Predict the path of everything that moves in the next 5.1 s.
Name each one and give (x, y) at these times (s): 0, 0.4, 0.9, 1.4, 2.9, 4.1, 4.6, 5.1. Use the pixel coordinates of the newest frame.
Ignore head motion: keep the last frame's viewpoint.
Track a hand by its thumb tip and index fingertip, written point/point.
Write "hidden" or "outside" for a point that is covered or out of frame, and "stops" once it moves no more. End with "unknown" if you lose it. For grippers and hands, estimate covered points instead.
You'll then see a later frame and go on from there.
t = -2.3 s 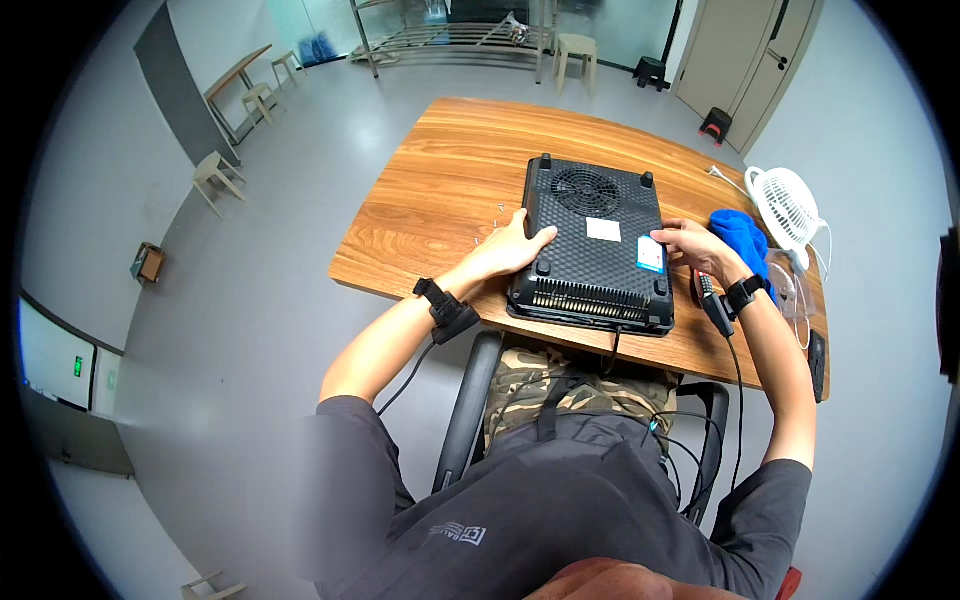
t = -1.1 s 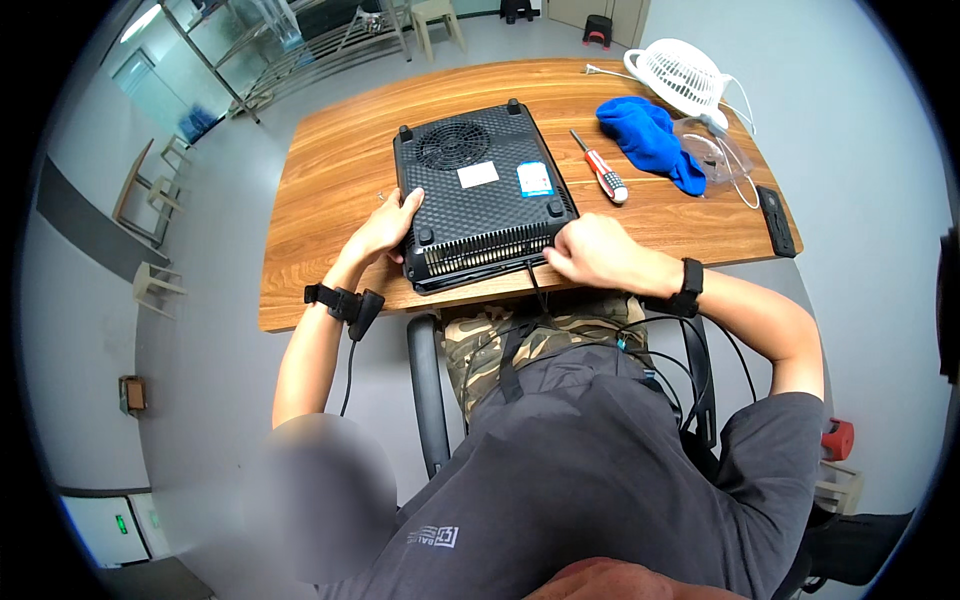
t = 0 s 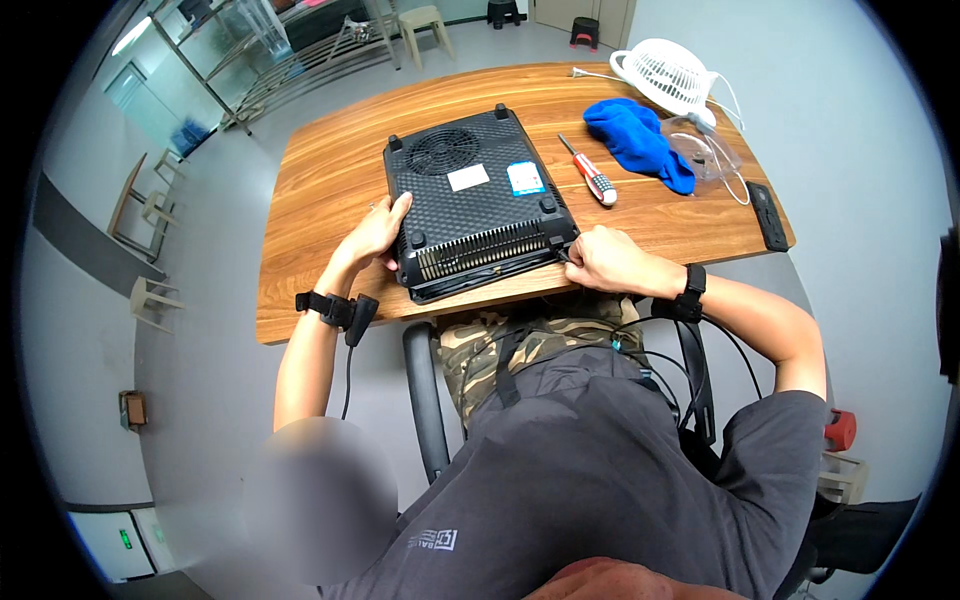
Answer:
black induction cooker: (478, 199) (481, 194) (484, 189) (492, 184) (461, 193) (434, 195) (446, 203) (446, 203)
red and white screwdriver: (590, 172) (590, 172) (590, 172) (590, 172) (590, 172) (590, 172) (579, 163) (589, 147)
left hand: (410, 193)/(408, 210) (413, 195)/(402, 209) (418, 198)/(405, 211) (421, 199)/(401, 214) (430, 202)/(397, 211) (425, 200)/(399, 200) (374, 203)/(375, 196) (382, 197)/(381, 198)
right hand: (572, 269)/(585, 270) (568, 271)/(584, 281) (564, 268)/(579, 284) (557, 238)/(586, 257) (541, 191)/(530, 182) (531, 166)/(552, 157) (592, 190)/(609, 166) (606, 169)/(616, 156)

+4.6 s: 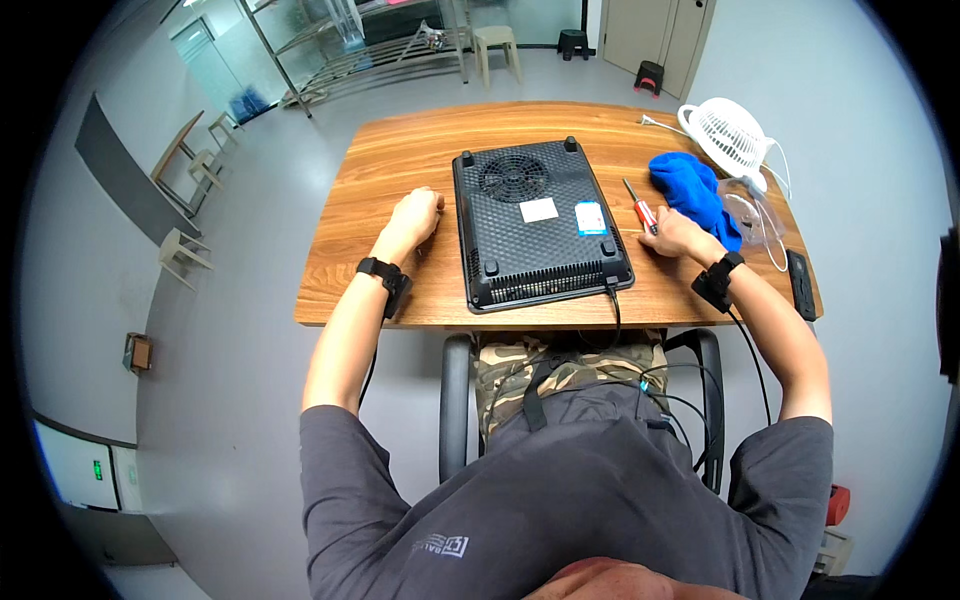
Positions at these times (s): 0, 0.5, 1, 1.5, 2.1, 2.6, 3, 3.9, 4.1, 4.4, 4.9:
red and white screwdriver: (643, 213) (654, 199) (586, 173) (501, 207) (503, 216) (496, 220) (478, 253) (473, 258) (468, 259) (461, 262) (456, 263)
left hand: (435, 211)/(437, 204) (444, 207)/(441, 207) (467, 228)/(460, 226) (474, 252)/(471, 243) (471, 257)/(468, 247) (473, 263)/(467, 256) (473, 294)/(469, 287) (475, 299)/(466, 287) (470, 298)/(467, 284) stops
right hand: (643, 237)/(662, 216) (659, 219)/(669, 208) (594, 181)/(595, 163) (541, 206)/(530, 182) (548, 214)/(536, 194) (527, 214)/(516, 191) (476, 249)/(452, 230) (473, 254)/(453, 234) (472, 253)/(452, 235) (472, 256)/(456, 236) (446, 257)/(481, 223)

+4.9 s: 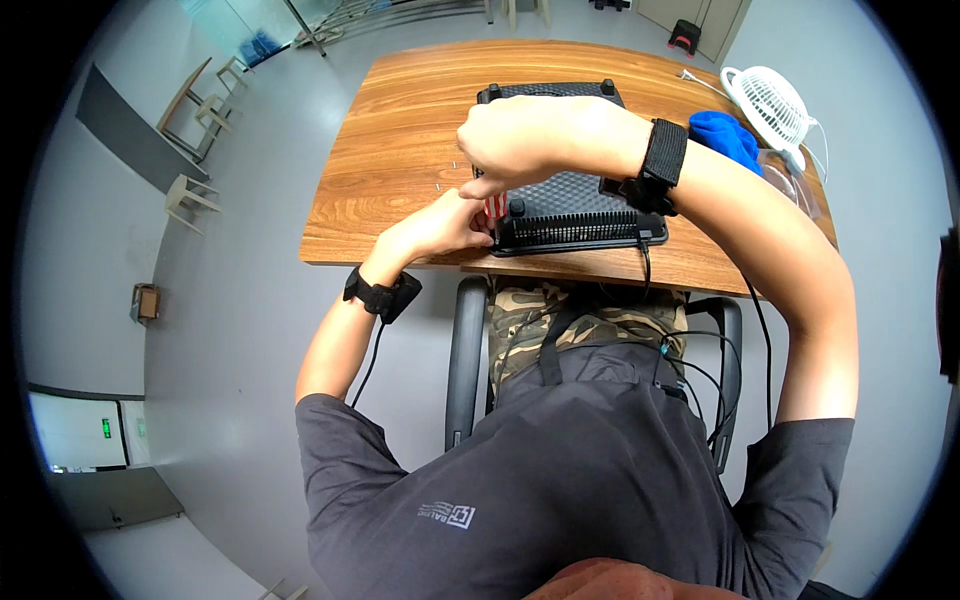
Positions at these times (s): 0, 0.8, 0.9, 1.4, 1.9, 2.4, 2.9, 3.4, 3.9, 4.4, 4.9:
left hand: (489, 241)/(489, 222) (496, 228)/(496, 199) (499, 225)/(494, 199) (500, 223)/(494, 198) (490, 214)/(490, 190) (491, 211)/(487, 179) (490, 211)/(492, 183) (489, 214)/(492, 183) (487, 209)/(488, 188) (481, 207)/(484, 182) (491, 210)/(492, 184)
right hand: (469, 197)/(510, 162) (457, 178)/(506, 160) (461, 180)/(504, 159) (470, 192)/(507, 171) (484, 186)/(477, 161) (480, 188)/(494, 171) (463, 185)/(494, 166) (460, 189)/(487, 169) (469, 190)/(473, 158) (462, 189)/(481, 163) (470, 186)/(492, 164)

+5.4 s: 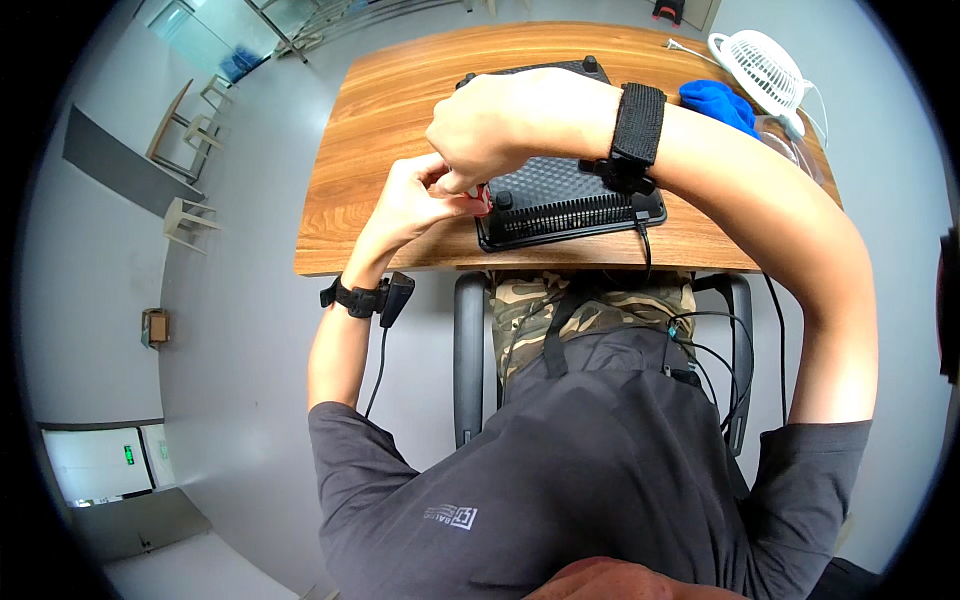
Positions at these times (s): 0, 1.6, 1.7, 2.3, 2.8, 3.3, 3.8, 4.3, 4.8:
red and white screwdriver: (480, 196) (470, 203) (473, 204) (471, 204) (471, 204) (470, 202) (458, 206) (566, 112) (652, 125)
left hand: (480, 213)/(476, 183) (467, 212)/(467, 166) (469, 212)/(470, 168) (445, 188)/(447, 171) (428, 188)/(421, 179) (430, 184)/(421, 184) (452, 189)/(443, 178) (538, 179)/(531, 170) (608, 177)/(603, 169)
right hand: (446, 192)/(479, 162) (460, 194)/(464, 169) (462, 196)/(468, 171) (446, 209)/(453, 175) (444, 208)/(455, 171) (449, 198)/(453, 166) (429, 186)/(440, 155) (545, 81)/(578, 61) (642, 89)/(674, 77)

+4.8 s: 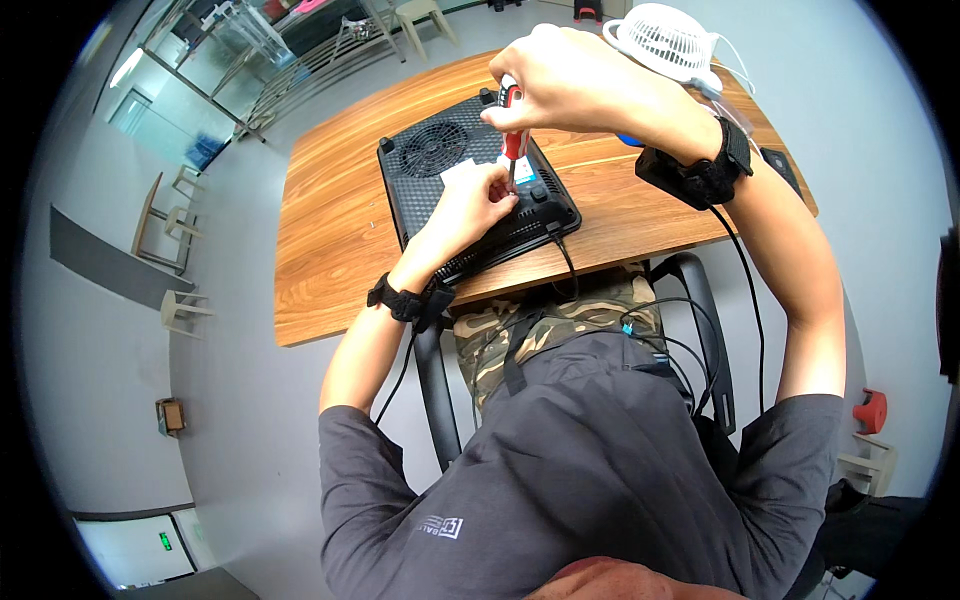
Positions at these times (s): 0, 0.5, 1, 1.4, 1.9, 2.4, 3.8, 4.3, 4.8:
red and white screwdriver: (513, 142) (534, 142) (543, 141) (551, 140) (569, 138) (586, 144) (570, 173) (575, 170) (570, 160)
left hand: (513, 200)/(506, 194) (531, 196)/(524, 190) (540, 195)/(533, 189) (548, 194)/(538, 188) (564, 195)/(548, 188) (564, 196)/(558, 183) (555, 215)/(560, 191) (567, 201)/(565, 177) (583, 178)/(567, 171)
right hand: (489, 114)/(524, 88) (519, 113)/(539, 85) (525, 113)/(553, 89) (530, 112)/(565, 91) (545, 116)/(586, 88) (558, 118)/(605, 98) (564, 154)/(591, 131) (548, 132)/(587, 128) (567, 158)/(573, 123)

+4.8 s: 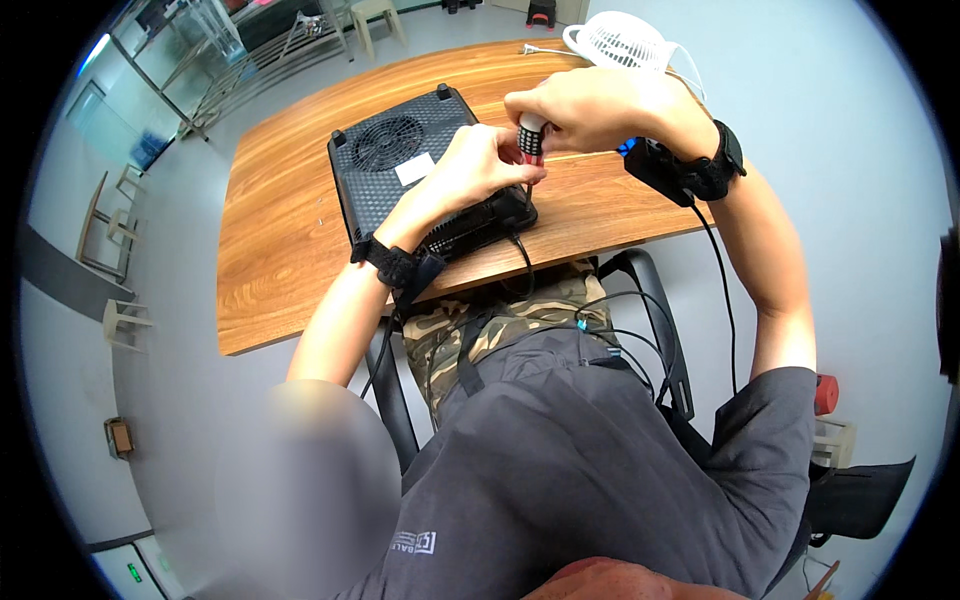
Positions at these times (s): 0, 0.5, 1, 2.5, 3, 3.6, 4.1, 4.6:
left hand: (542, 173)/(525, 167) (540, 165)/(529, 154) (543, 171)/(531, 161) (536, 166)/(525, 133) (532, 165)/(519, 140) (539, 175)/(523, 159) (543, 177)/(525, 162) (547, 185)/(526, 169)
right hand: (531, 153)/(538, 119) (514, 141)/(546, 117) (505, 137)/(568, 127) (514, 158)/(531, 138) (519, 147)/(547, 131) (507, 141)/(569, 138) (522, 158)/(558, 142) (514, 150)/(557, 149)

